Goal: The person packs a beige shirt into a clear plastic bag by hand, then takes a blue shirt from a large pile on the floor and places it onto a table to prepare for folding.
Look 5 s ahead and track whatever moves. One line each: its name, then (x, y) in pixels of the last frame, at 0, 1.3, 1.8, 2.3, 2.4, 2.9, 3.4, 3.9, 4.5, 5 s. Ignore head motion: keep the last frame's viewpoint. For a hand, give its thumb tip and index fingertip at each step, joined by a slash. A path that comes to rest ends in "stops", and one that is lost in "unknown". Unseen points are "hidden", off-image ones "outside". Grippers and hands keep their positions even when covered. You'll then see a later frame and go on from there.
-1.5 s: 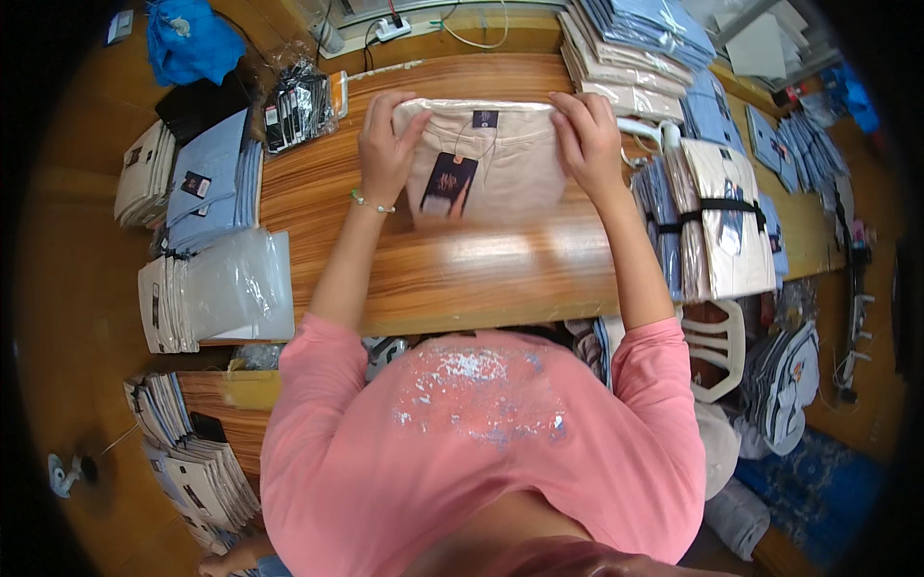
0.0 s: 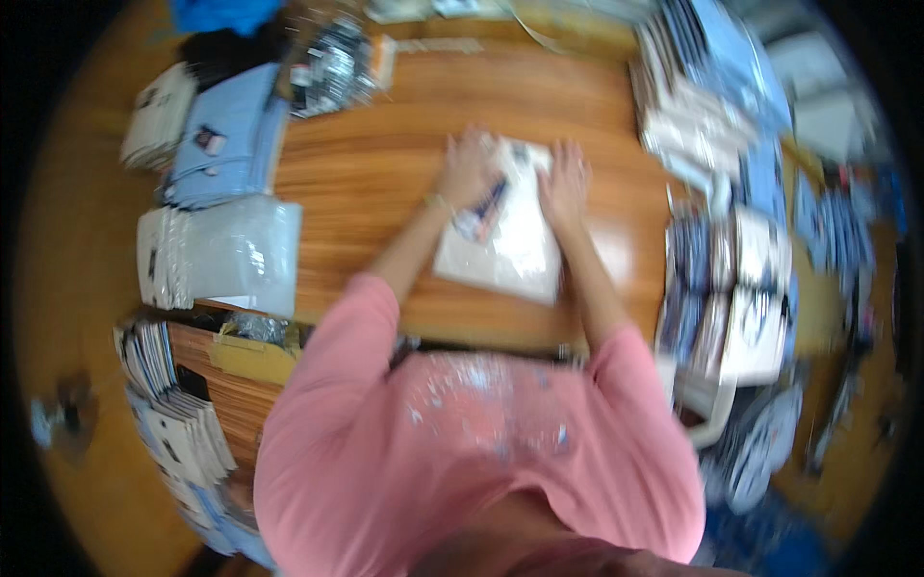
beige shirt in clear plastic bag: (504, 219) (394, 260) (366, 260) (391, 250) (394, 247) (416, 246) (412, 247) (412, 249) (384, 250) (376, 258)
left hand: (503, 175)/(500, 140) (263, 218)/(255, 209) (186, 228)/(181, 227) (223, 156)/(250, 154) (219, 158)/(243, 161) (198, 155)/(225, 168) (194, 150)/(219, 167) (200, 151)/(225, 166) (225, 164)/(246, 151) (166, 285)/(170, 297)
right hand: (544, 172)/(562, 148) (502, 208)/(499, 202) (506, 210)/(502, 211) (500, 224)/(498, 226) (494, 223)/(493, 226) (485, 220)/(486, 222) (482, 220)/(484, 221) (485, 218)/(488, 221) (500, 216)/(500, 216) (524, 199)/(516, 206)

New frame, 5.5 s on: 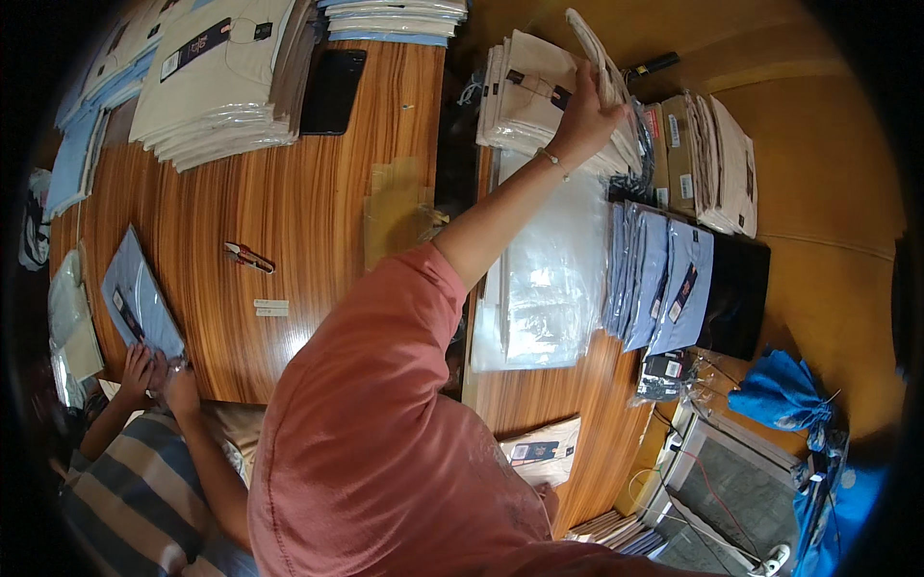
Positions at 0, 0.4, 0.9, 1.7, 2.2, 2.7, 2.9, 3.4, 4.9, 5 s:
beige shirt in clear plastic bag: (543, 452) (543, 452) (543, 452) (543, 452) (543, 452) (543, 452) (543, 457) (644, 517) (749, 165) (751, 175)
bunch of bagged beige shirts: (603, 87) (575, 101) (601, 83) (567, 101) (596, 93) (563, 110) (558, 97) (588, 124) stops
left hand: (618, 105)/(598, 64) (530, 100)/(523, 72) (611, 95)/(617, 58) (526, 99)/(506, 77) (578, 94)/(553, 73) (519, 99)/(501, 91) (517, 91)/(486, 78) (546, 389)/(563, 343) (725, 146)/(707, 103) (726, 155)/(710, 110)
right hand: (566, 483)/(560, 484) (578, 467)/(576, 471) unknown

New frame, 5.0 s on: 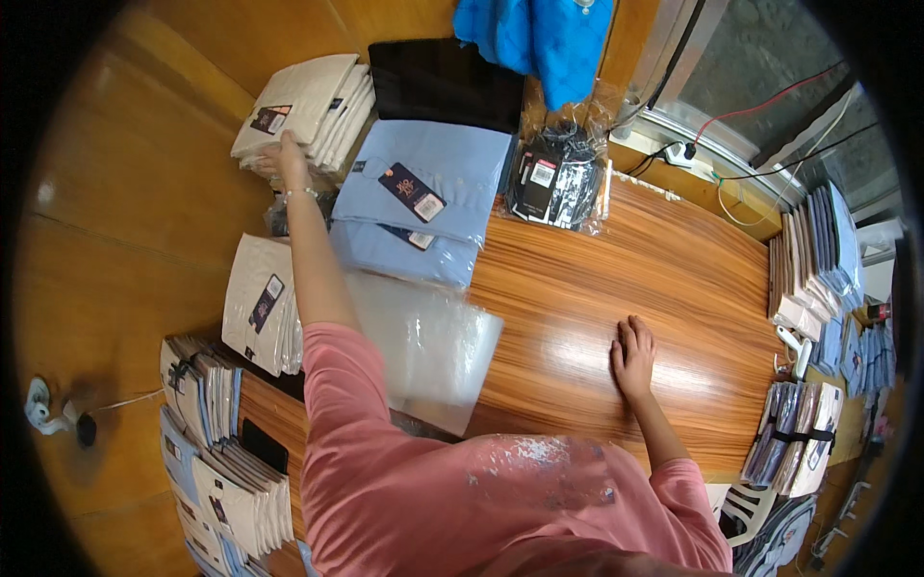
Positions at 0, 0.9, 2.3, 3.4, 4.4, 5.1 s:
beige shirt in clear plastic bag: (294, 102) (341, 116) stops
loose beige shirt: hidden (732, 546) (720, 541) outside (725, 544) (703, 516)
left hand: (289, 129)/(257, 149) (682, 444)/(703, 416) (714, 531)/(715, 532) (744, 559)/(747, 555) (745, 518)/(751, 513) (668, 463)/(668, 464)
right hand: (620, 344)/(625, 325) (610, 345)/(624, 323) (709, 525)/(710, 525) (736, 576)/(737, 574) (708, 533)/(709, 531) (699, 542)/(695, 535)

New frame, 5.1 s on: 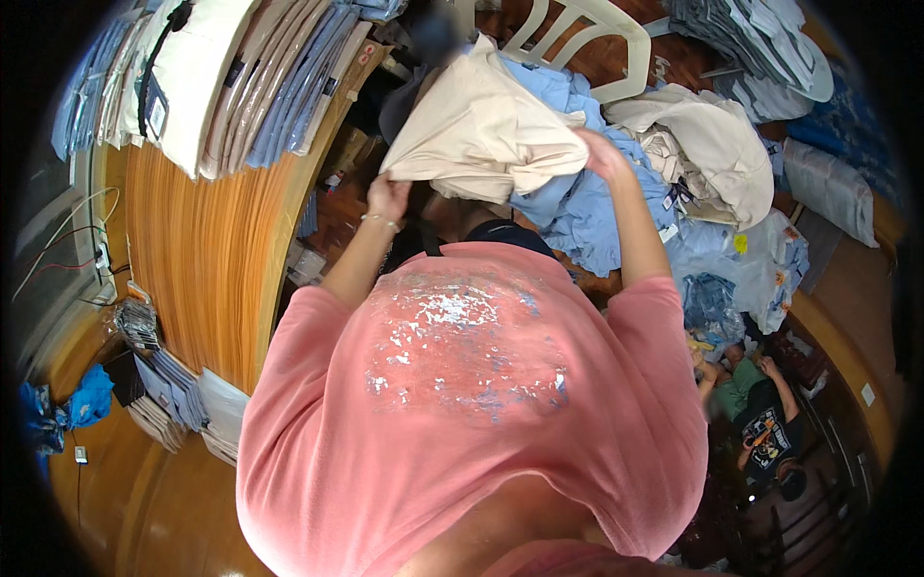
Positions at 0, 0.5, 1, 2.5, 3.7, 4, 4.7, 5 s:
loose beige shirt: (484, 130) (434, 184) (184, 367) (186, 280) (164, 303) (185, 315) (209, 287) (188, 322)
left hand: (387, 171)/(399, 163) (335, 222)/(335, 222) (142, 407)/(134, 399) (180, 233)/(172, 228) (219, 338)/(202, 341) (234, 343)/(212, 348) (190, 319)/(179, 317) (203, 354)/(192, 357)
right hand: (571, 128)/(557, 127) (572, 115)/(556, 113) (127, 115)/(141, 109) (133, 195)/(132, 187) (225, 205)/(208, 190) (263, 203)/(231, 184) (182, 159)/(170, 151) (196, 179)/(173, 162)

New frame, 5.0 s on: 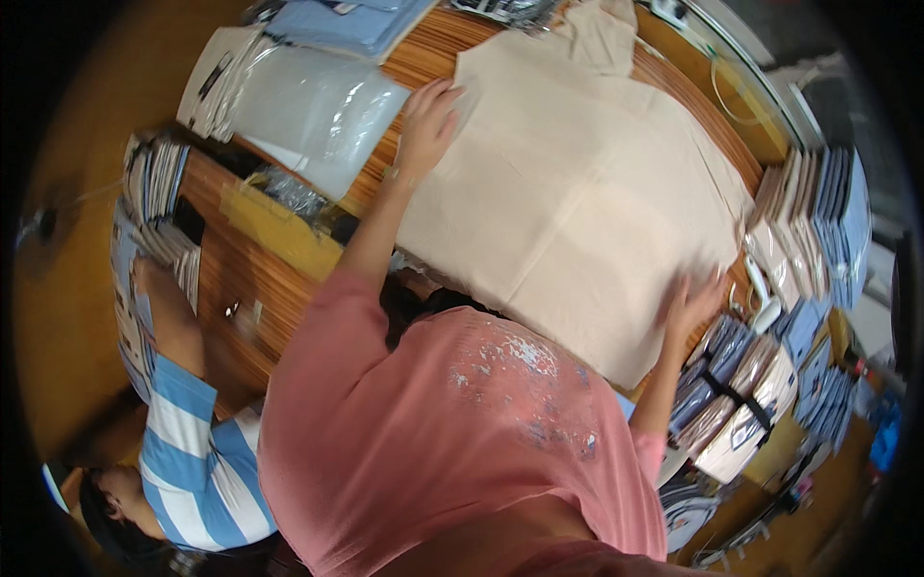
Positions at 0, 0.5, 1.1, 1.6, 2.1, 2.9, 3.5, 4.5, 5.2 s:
loose beige shirt: (570, 202) (558, 199) (558, 199) (558, 199) (558, 199) (566, 200) (587, 227) (614, 206) (589, 252)
white rectangular folding sheet: hidden (282, 151) (306, 138) (552, 178) (505, 149) (517, 157) stops
left hand: (451, 114)/(452, 89) (295, 161)/(291, 154) (332, 113)/(323, 102) (421, 183)/(418, 150) (460, 195)/(465, 162) (437, 263)/(446, 265) (403, 204)/(412, 172) (554, 164)/(566, 157) (521, 191)/(533, 168)
right hand: (689, 272)/(720, 263) (635, 251)/(660, 231) (445, 165)/(458, 117) (606, 225)/(618, 214) (560, 190)/(574, 177) (614, 389)/(600, 385) (658, 379)/(665, 377) (678, 297)/(697, 293) (516, 496)/(509, 450)

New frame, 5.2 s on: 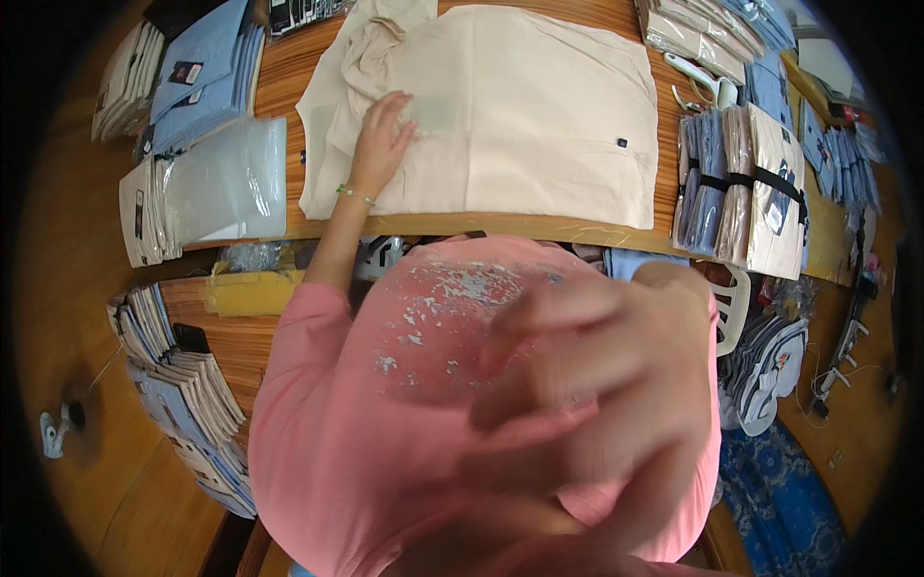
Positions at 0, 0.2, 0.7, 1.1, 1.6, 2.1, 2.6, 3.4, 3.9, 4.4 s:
loose beige shirt: (484, 123) (468, 128) (448, 132) (417, 123) (403, 137) (294, 173) (294, 173) (294, 173) (412, 119) (721, 384)
white rectangular folding sheet: (419, 113) (419, 113) (419, 113) (426, 100) (441, 87) outside (214, 327) (211, 229) (211, 229) hidden
left hand: (413, 124)/(410, 100) (369, 145)/(357, 126) (366, 159)/(355, 140) (369, 160)/(356, 142) (372, 158)/(360, 141) (310, 170)/(309, 138) (224, 345)/(224, 339) (210, 237)/(199, 256) (352, 96)/(361, 84) (510, 218)/(515, 207)
right hand: (496, 359)/(452, 305) (490, 385)/(462, 350) (448, 77)/(442, 67) (441, 106)/(443, 82) (444, 85)/(458, 73) (402, 68)/(378, 62) (243, 212)/(227, 209) (317, 180)/(305, 165) (438, 200)/(440, 195) (776, 382)/(780, 360)

